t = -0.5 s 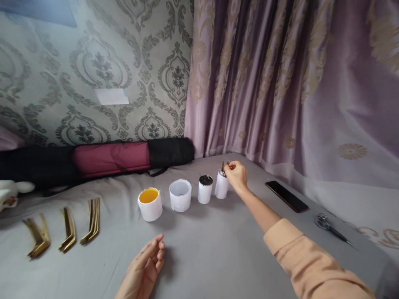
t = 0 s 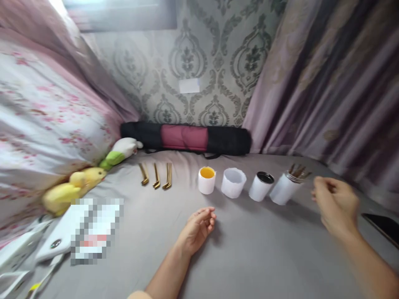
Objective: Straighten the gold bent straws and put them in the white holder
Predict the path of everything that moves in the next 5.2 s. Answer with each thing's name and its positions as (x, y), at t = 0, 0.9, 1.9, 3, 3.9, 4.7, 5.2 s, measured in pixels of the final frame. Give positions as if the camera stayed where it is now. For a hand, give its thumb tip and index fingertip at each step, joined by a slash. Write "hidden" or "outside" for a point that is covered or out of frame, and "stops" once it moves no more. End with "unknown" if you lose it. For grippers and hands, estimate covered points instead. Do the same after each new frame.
gold bent straw: (171, 177) (171, 177) (171, 177) (171, 177) (172, 175) (177, 176) (179, 181)
left hand: (210, 210)/(213, 209) (210, 211)/(213, 211) (189, 196)/(190, 196) (168, 190)/(169, 188) (171, 185)/(171, 186) (178, 186)/(177, 184) (181, 187)/(183, 187)
right hand: (317, 180)/(314, 178) (227, 205)/(225, 210) (228, 207)/(225, 213) stops

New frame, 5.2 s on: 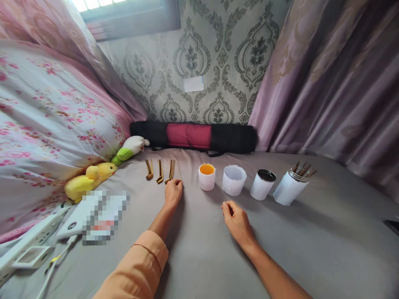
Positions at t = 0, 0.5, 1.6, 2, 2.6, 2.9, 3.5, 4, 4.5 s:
gold bent straw: (180, 177) (180, 181) (186, 195) (183, 190) (196, 187) (206, 189) (220, 195) (225, 201) (226, 204)
left hand: (182, 183)/(184, 183) (184, 189)/(184, 188) (194, 204)/(196, 199) (196, 206)/(198, 200) (202, 213)/(207, 206) (205, 216)/(213, 210) (208, 220)/(215, 215) stops
right hand: (225, 204)/(222, 210) (224, 205)/(222, 210) (223, 206)/(221, 210) (224, 207)/(221, 211) (224, 207)/(220, 208) (223, 208)/(219, 208) (223, 209)/(219, 205) (224, 211)/(219, 204) (223, 213)/(218, 207)

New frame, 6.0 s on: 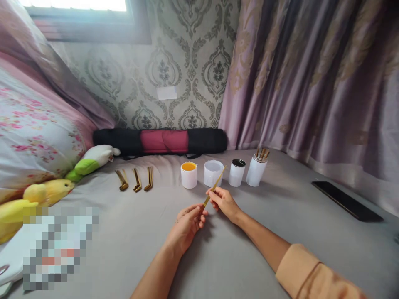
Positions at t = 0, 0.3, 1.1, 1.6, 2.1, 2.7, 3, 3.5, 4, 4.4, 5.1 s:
gold bent straw: (213, 189) (215, 188) (217, 194) (216, 192) (221, 182) (251, 152) (253, 148) (245, 154) (241, 158) stops
left hand: (202, 208)/(204, 206) (206, 212)/(208, 207) (212, 221)/(213, 214) (210, 220)/(212, 213) (199, 206)/(204, 206) (189, 201)/(198, 201) stops
right hand: (209, 191)/(208, 194) (210, 194)/(208, 195) (222, 171)/(219, 176) (223, 161)/(222, 167) (230, 152)/(231, 157) (265, 125)/(264, 132) (268, 121)/(265, 128) (249, 136)/(247, 140) (241, 146)/(240, 150) (238, 149)/(237, 153) (237, 147)/(237, 153)

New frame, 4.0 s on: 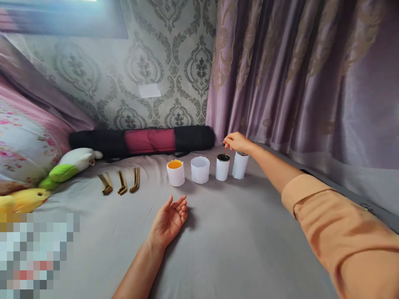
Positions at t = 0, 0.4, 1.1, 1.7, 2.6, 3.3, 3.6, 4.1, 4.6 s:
left hand: (176, 198)/(184, 197) (177, 199)/(184, 196) (177, 198)/(185, 197) (177, 198)/(185, 197) (178, 200)/(183, 199) (183, 201)/(186, 200) (184, 199)/(184, 198) (162, 191)/(160, 192) (133, 188)/(133, 187)
right hand: (224, 141)/(223, 144) (222, 144)/(221, 148) (220, 142)/(221, 148) (221, 142)/(220, 143) (216, 150)/(213, 156) (196, 184)/(195, 191) stops

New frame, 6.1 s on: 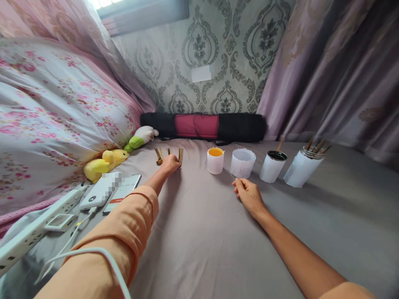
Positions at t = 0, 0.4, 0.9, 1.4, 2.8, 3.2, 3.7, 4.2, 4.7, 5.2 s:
gold bent straw: (182, 157) (182, 157) (182, 157) (182, 157) (181, 157) (179, 160) (177, 165) (188, 163) (191, 167) (192, 167)
left hand: (180, 165)/(179, 164) (179, 165)/(180, 164) (179, 165)/(181, 165) (178, 164)/(178, 164) (181, 161)/(180, 160) (184, 162)/(183, 162) (185, 168)/(185, 168) (190, 172)/(191, 171) (198, 178)/(199, 175) (203, 183)/(205, 181)

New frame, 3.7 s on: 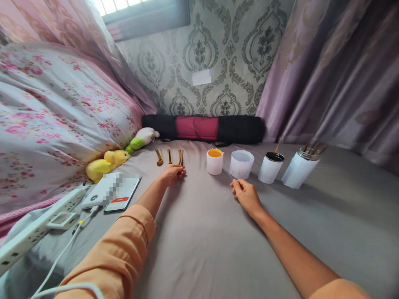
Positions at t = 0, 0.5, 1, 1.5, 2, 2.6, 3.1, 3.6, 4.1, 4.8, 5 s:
gold bent straw: (177, 165) (188, 164) (191, 168) (192, 167) (198, 165) (212, 165) (226, 174) (230, 180) (230, 181) (232, 182) (233, 181)
left hand: (185, 168)/(185, 168) (189, 173)/(191, 172) (198, 179)/(199, 175) (202, 183)/(205, 181) (205, 188)/(208, 184) (209, 193)/(216, 189) (211, 198)/(218, 194) (211, 200)/(220, 197) (213, 200)/(219, 198) (215, 198)/(218, 198) (215, 197)/(219, 196)
right hand: (234, 180)/(231, 186) (233, 180)/(230, 187) (234, 180)/(230, 187) (233, 181)/(230, 187) (231, 184)/(228, 187) (229, 185)/(225, 186) (227, 188)/(223, 183) (227, 185)/(223, 184) stops

